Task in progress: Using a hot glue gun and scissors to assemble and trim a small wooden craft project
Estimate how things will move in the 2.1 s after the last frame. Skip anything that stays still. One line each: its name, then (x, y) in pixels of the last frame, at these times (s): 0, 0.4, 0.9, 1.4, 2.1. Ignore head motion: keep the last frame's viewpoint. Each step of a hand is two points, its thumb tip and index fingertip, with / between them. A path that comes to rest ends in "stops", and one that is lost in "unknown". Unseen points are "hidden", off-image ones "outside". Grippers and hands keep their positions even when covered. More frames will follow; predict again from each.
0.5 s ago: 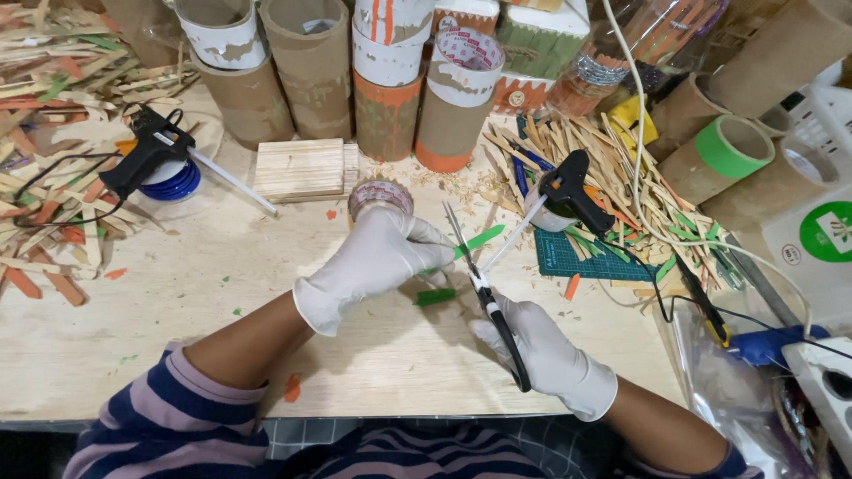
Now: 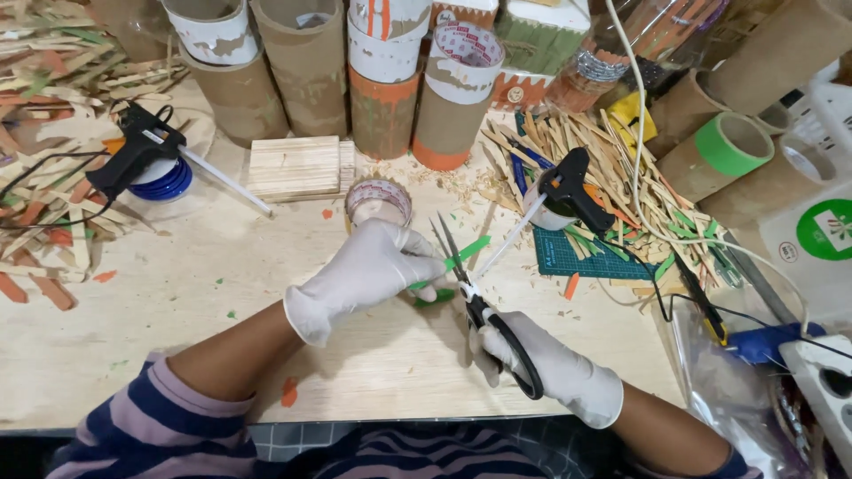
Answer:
black-handled scissors: (477, 305) (461, 330) (460, 332) (499, 316) (530, 285)
green wooden craft stick: (461, 255) (439, 294) (436, 298) (426, 293) (412, 254)
left hand: (442, 270)/(442, 275) (432, 302)/(431, 303) (427, 305)/(429, 309) (416, 295)/(417, 291) (403, 272)/(391, 280)
right hand: (477, 333)/(488, 369) (469, 346)/(477, 381) (469, 356)/(458, 363) (492, 349)/(508, 363) (508, 309)/(531, 326)

